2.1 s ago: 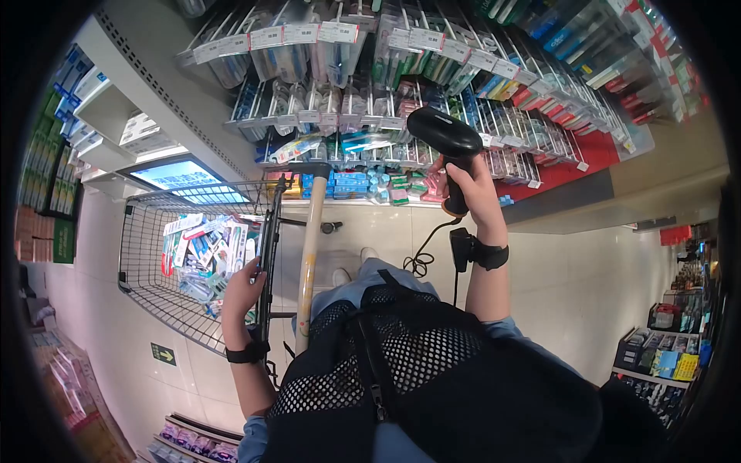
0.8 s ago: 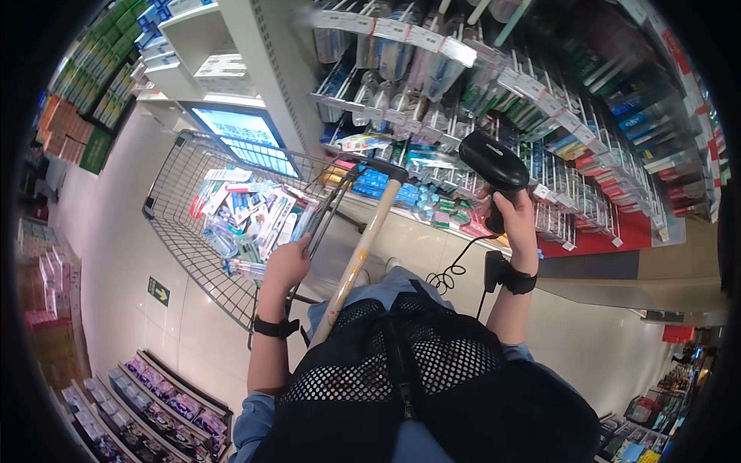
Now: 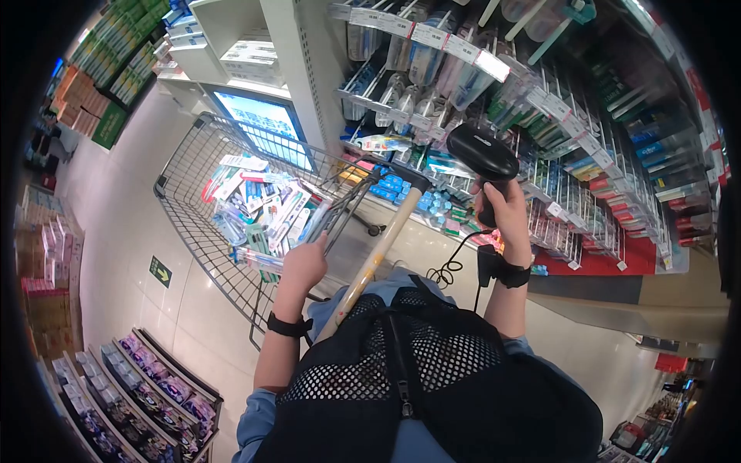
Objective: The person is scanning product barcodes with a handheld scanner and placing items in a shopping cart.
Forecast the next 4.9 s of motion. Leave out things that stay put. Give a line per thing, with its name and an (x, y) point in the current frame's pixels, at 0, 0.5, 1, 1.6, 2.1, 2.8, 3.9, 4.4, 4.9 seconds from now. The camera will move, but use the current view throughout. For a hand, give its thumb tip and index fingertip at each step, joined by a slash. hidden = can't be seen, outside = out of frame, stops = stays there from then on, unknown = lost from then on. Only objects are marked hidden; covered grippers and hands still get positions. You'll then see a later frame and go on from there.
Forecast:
black handheld barcode scanner: (484, 160) (490, 168) (490, 170) (487, 168) (484, 169) (460, 195) (447, 274) (419, 274) (432, 277)
left hand: (318, 255)/(322, 235) (326, 258)/(322, 233) (324, 271)/(321, 232) (331, 266)/(323, 226) (329, 267)/(320, 228) (328, 271)/(320, 230) (301, 290)/(297, 247) (291, 298)/(286, 256) (299, 297)/(288, 258)
right hand: (484, 185)/(483, 175) (489, 193)/(488, 184) (488, 195)/(487, 185) (484, 195)/(485, 192) (478, 193)/(481, 186) (452, 217)/(457, 207) (432, 298)/(443, 277) (405, 300)/(415, 281) (415, 299)/(419, 292)

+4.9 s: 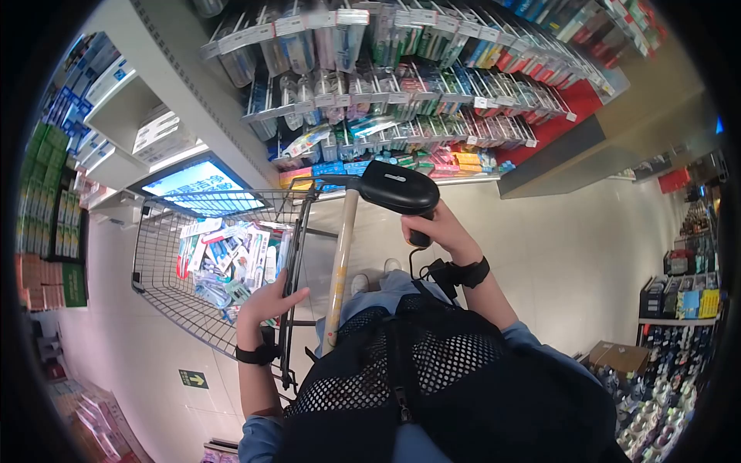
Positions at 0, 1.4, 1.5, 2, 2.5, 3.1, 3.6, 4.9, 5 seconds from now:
black handheld barcode scanner: (402, 193) (391, 181) (392, 181) (399, 181) (404, 183) (363, 181) (354, 185) stops
left hand: (307, 294)/(280, 271) (282, 300)/(261, 274) (283, 300)/(262, 274) (281, 297)/(261, 274) (247, 304)/(239, 285) (255, 312)/(240, 300) (280, 302)/(252, 298) (289, 301)/(262, 301) (289, 302)/(262, 301)
right hand: (401, 220)/(400, 213) (394, 206)/(391, 201) (395, 206)/(392, 201) (398, 204)/(397, 200) (403, 205)/(403, 203) (370, 198)/(368, 195) (363, 203)/(361, 196) stops

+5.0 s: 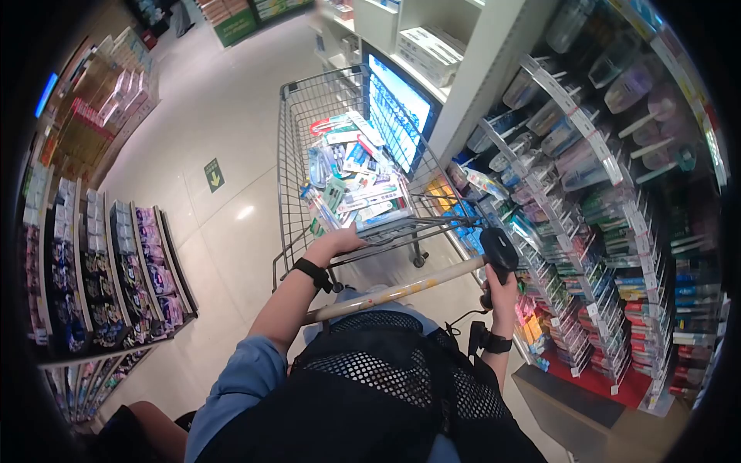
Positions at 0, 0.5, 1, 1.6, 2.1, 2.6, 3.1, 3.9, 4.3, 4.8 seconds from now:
left hand: (366, 246)/(350, 219) (372, 247)/(358, 229) (380, 238)/(364, 222) (363, 226)/(353, 212) (369, 235)/(362, 233) (369, 239)/(362, 225) (371, 239)/(364, 228) (375, 245)/(370, 234) (375, 242)/(363, 252) (378, 244)/(364, 251)

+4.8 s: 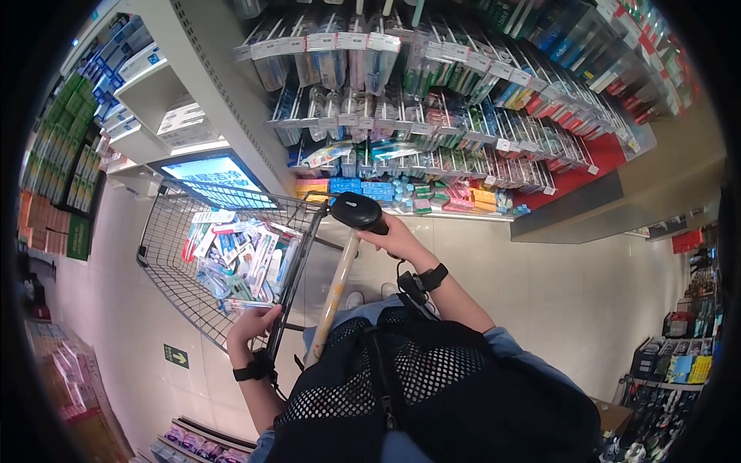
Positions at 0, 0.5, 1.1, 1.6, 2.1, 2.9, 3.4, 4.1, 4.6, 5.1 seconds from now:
black handheld barcode scanner: (359, 214) (354, 222) (353, 226) (353, 225) (353, 225) (351, 225) (351, 225) (372, 210) (447, 211) (462, 182)
left hand: (278, 306)/(280, 318) (313, 317)/(303, 306) (328, 329)/(313, 316) (328, 328)/(313, 315) (329, 325)/(316, 312) (334, 311)/(321, 313) (336, 307)/(321, 310) (337, 309)/(319, 310) (308, 206)/(311, 198) (324, 79)/(309, 70)
right hand: (359, 237)/(360, 224) (354, 244)/(357, 233) (353, 249)/(357, 237) (354, 249)/(357, 237) (356, 248)/(358, 234) (360, 246)/(357, 232) (361, 245)/(358, 232) (376, 233)/(375, 210) (439, 232)/(446, 215) (460, 201)/(462, 187)

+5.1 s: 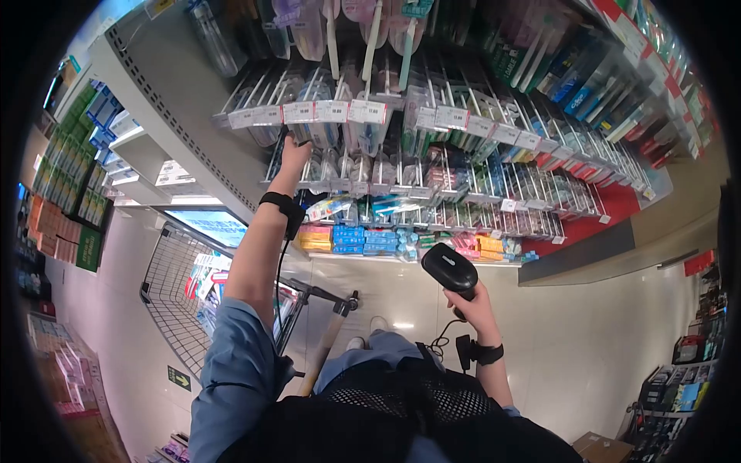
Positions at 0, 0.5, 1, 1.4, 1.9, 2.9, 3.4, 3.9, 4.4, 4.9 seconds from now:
black handheld barcode scanner: (450, 273) (468, 255) (452, 241) (432, 248) (390, 286) (345, 320) (346, 318) (351, 321) (361, 318) (362, 318)
blue and white toothbrush blister pack: (304, 133) (326, 138) (318, 160) (309, 232) (262, 306) (256, 285) stops
left hand: (311, 144)/(297, 131) (324, 131)/(320, 125) (305, 151)/(312, 145) (300, 223)/(309, 218) (238, 275)/(287, 256) (230, 278)/(267, 240) (229, 278)/(264, 239) (230, 280)/(267, 240) (227, 280)/(261, 242) (227, 281)/(255, 241)
right hand: (445, 295)/(451, 278) (463, 275)/(468, 262) (448, 262)/(452, 249) (429, 270)/(430, 262) (388, 311)/(389, 303) (351, 348)/(352, 326) (352, 347)/(352, 323) (356, 349)/(357, 328) (366, 347)/(367, 331) (366, 345)/(369, 333)

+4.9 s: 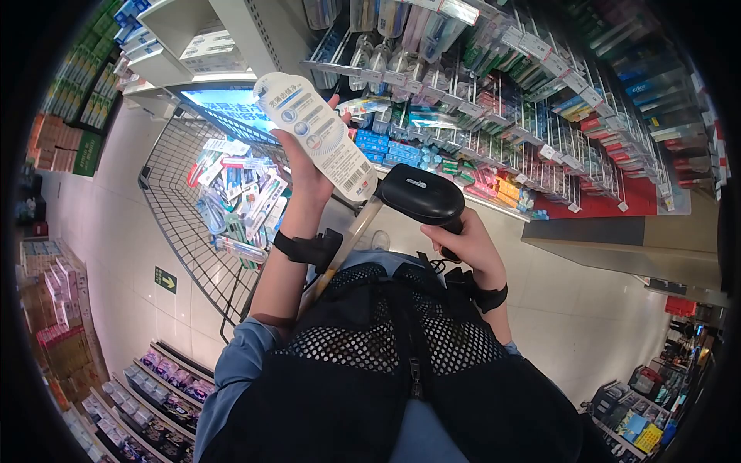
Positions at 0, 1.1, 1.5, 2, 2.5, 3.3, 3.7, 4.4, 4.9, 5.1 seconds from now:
black handheld barcode scanner: (423, 200) (405, 203) (416, 197) (442, 187) (446, 188) (392, 165) (386, 167) (384, 196) (358, 191) (328, 166)
blue and white toothbrush blister pack: (317, 135) (317, 133) (314, 133) (316, 137) (316, 140) (233, 231) (234, 219) (246, 212) (231, 210) (201, 221)
left hand: (271, 130)/(311, 97) (273, 129)/(316, 95) (270, 129)/(313, 97) (268, 130)/(311, 97) (266, 133)/(313, 99) (195, 205)/(218, 202) (234, 204)/(217, 214) (240, 215)/(238, 211) (205, 210)/(205, 206) (180, 223)/(177, 216)
right hand: (423, 231)/(424, 220) (409, 234)/(406, 217) (417, 230)/(417, 217) (434, 216)/(435, 210) (438, 218)/(439, 209) (393, 192)/(392, 187) (385, 194)/(385, 189) (379, 223)/(383, 218) (346, 205)/(351, 197) (330, 191)/(331, 183)

